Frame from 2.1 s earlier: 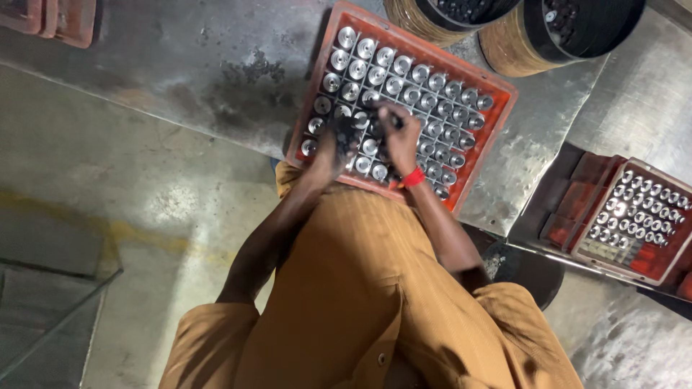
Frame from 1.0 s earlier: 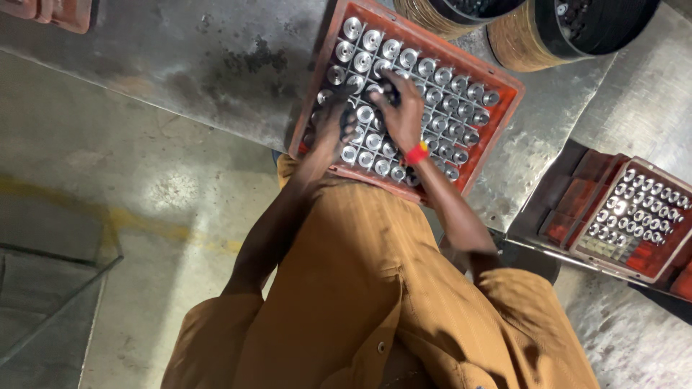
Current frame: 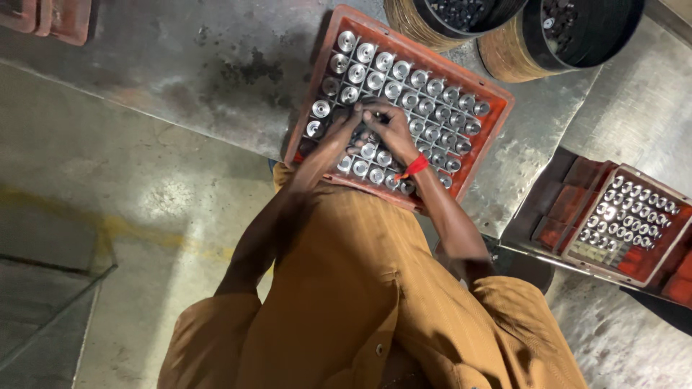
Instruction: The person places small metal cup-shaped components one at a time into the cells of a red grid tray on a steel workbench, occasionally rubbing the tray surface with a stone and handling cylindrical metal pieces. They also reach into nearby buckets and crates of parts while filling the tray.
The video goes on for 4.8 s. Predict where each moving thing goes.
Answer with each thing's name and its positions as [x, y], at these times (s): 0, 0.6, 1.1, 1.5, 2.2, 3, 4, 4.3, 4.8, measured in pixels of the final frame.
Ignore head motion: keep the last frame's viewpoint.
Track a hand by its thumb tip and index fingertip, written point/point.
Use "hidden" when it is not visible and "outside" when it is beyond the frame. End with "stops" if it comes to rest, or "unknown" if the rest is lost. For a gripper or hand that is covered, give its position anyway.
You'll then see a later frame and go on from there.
handful of small black plugs: [358, 126] [338, 130] [351, 116] [333, 122] [326, 122] [323, 145] [323, 160] [332, 152] [307, 150]
left hand: [358, 107]/[365, 120] [339, 112]/[341, 113] [349, 95]/[355, 94] [334, 102]/[340, 103] [323, 106]/[329, 106] [315, 128]/[320, 124] [318, 143]/[327, 146] [325, 140]/[330, 137] [298, 134]/[304, 131]
right hand: [364, 115]/[360, 108] [389, 67]/[385, 55] [358, 96]/[354, 90] [367, 51]/[366, 42] [356, 78]/[357, 70] [351, 114]/[351, 105] [345, 131]/[340, 121] [344, 142]/[342, 129] [340, 140]/[334, 128]

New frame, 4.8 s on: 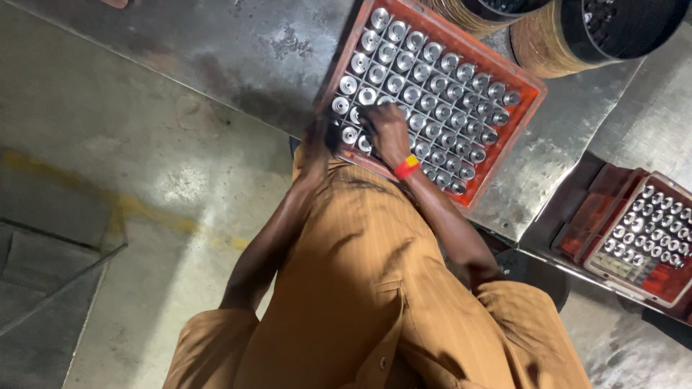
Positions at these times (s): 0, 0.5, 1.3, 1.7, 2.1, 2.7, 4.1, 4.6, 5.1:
handful of small black plugs: [331, 135] [334, 134] [323, 135] [302, 138] [319, 137] [318, 135] hidden hidden hidden
left hand: [323, 117]/[329, 116] [333, 122]/[338, 135] [323, 122]/[330, 124] [292, 121]/[301, 125] [319, 124]/[322, 116] [315, 119]/[325, 115] [303, 126]/[306, 120] [306, 119]/[308, 115] [305, 115]/[308, 111]
right hand: [366, 125]/[361, 112] [357, 128]/[357, 115] [347, 142]/[347, 123] [333, 137]/[330, 126] [341, 133]/[339, 114] [347, 117]/[344, 106] [441, 18]/outside [426, 67]/[414, 36] outside

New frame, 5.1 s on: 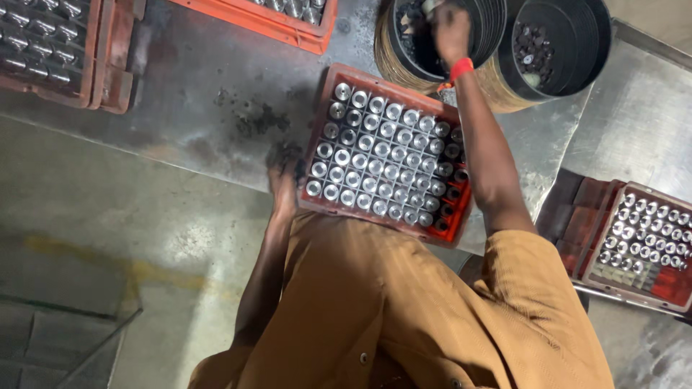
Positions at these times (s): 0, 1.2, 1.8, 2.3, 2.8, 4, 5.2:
handful of small black plugs: [442, 22] [354, 156] [357, 167] [333, 173] [334, 173] [326, 172] [327, 173]
left hand: [296, 156]/[299, 152] [342, 143]/[359, 138] [350, 154]/[359, 154] [327, 157]/[333, 156] [327, 157]/[333, 159] [321, 158]/[325, 161] [320, 158]/[328, 158]
right hand: outside [346, 177]/[341, 165] [371, 144]/[366, 143] [353, 129]/[348, 120] [349, 130]/[347, 123] [359, 129]/[360, 124] [348, 112]/[346, 103]

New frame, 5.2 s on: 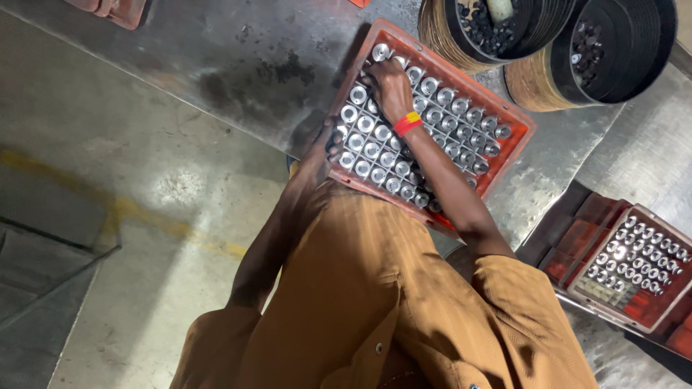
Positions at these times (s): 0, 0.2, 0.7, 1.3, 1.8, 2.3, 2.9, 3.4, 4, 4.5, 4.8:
red grid tray of metal cups: [419, 128] [419, 128] [419, 128] [419, 128] [419, 128] [412, 138] [414, 137] [413, 136] [406, 141] stops
pale cylindrical stone tool: [500, 9] [500, 9] [500, 9] [500, 9] [500, 9] outside outside [474, 184] [466, 233] [472, 226] [478, 217]
handful of small black plugs: [334, 139] [335, 139] [348, 124] [336, 133] [416, 118] hidden hidden hidden hidden hidden hidden
left hand: [330, 122]/[338, 123] [332, 120]/[340, 124] [345, 109]/[347, 106] [329, 117]/[338, 117] [367, 113]/[362, 93] [347, 95]/[329, 95] [344, 96]/[331, 90] [344, 77]/[326, 82] [340, 74]/[323, 78] [343, 70]/[326, 74] [344, 70]/[328, 74]
right hand: [368, 79]/[367, 68] [363, 78]/[368, 68] [371, 92]/[373, 81] [377, 64]/[383, 47] [438, 96]/[427, 97] outside [507, 7]/outside [479, 175]/[490, 161] [437, 219]/[465, 223] [453, 220]/[477, 218] [456, 203]/[477, 201]

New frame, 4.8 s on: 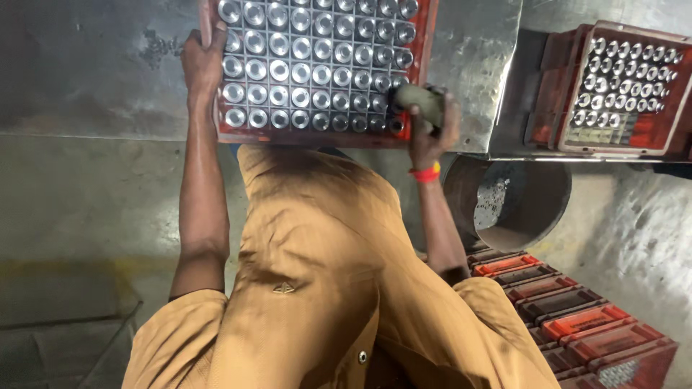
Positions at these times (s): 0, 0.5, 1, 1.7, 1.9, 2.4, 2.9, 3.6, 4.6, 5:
red grid tray of metal cups: [319, 61] [321, 59] [322, 58] [324, 60] [324, 57] [328, 55] [328, 56] [326, 55] [329, 49] [328, 49]
pale cylindrical stone tool: [418, 102] [428, 90] [403, 76] [448, 46] [423, 39] [409, 21] outside outside outside [369, 48]
left hand: [223, 21]/[215, 36] [228, 22]/[217, 36] [228, 24]/[218, 38] [231, 24]/[220, 39] [232, 22]/[221, 38] [235, 22]/[222, 38] [235, 24]/[224, 39] [239, 21]/[226, 37] stops
right hand: [409, 107]/[428, 95] [422, 97]/[446, 82] [396, 77]/[413, 52] [437, 54]/[471, 33] [418, 39]/[445, 9] [406, 16]/outside outside outside [404, 2]/outside [368, 39]/[382, 12]

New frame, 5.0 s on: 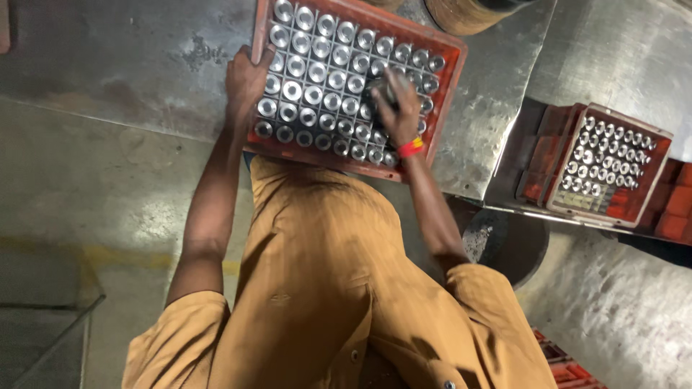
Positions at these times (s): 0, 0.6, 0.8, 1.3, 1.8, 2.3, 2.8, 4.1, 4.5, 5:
pale cylindrical stone tool: [387, 92] [391, 105] [403, 117] [409, 131] [389, 148] [360, 143] [350, 116] [366, 64] [379, 38] [391, 28]
left hand: [276, 46]/[259, 53] [273, 44]/[258, 52] [273, 41]/[255, 50] [273, 39]/[258, 49] [274, 39]/[257, 49] [276, 38]/[262, 44] [281, 37]/[259, 39] [281, 40]/[263, 48] stops
right hand: [387, 84]/[403, 63] [379, 112]/[395, 91] [401, 117]/[424, 98] [398, 134]/[417, 119] [385, 158]/[396, 143] [356, 153]/[358, 135] [343, 122]/[354, 97] [355, 62]/[372, 35] [366, 42]/[392, 13] [381, 23]/outside

